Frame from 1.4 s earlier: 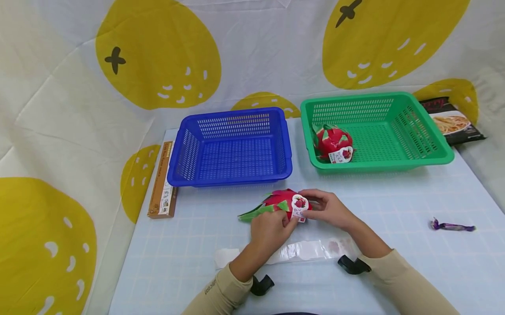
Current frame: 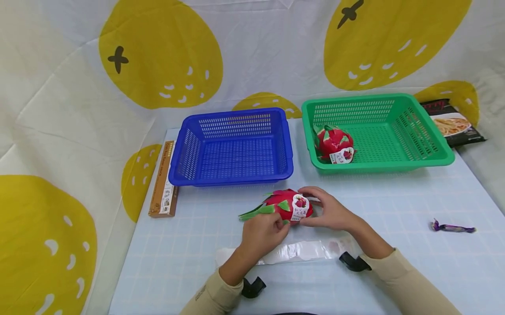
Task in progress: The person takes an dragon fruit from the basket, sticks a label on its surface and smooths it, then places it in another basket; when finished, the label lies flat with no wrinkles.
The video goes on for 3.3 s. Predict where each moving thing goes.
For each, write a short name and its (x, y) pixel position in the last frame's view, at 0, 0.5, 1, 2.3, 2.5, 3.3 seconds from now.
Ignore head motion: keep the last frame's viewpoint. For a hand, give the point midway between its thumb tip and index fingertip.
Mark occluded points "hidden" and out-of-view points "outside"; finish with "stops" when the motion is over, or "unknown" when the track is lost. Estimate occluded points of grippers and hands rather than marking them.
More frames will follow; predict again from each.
red dragon fruit with white label: (284, 205) (283, 205) (281, 206) (411, 108) (401, 119) (379, 140)
left hand: (284, 230) (281, 228) (282, 218) (317, 170) (316, 160) (319, 159)
right hand: (298, 207) (296, 216) (285, 209) (425, 110) (414, 117) (386, 143)

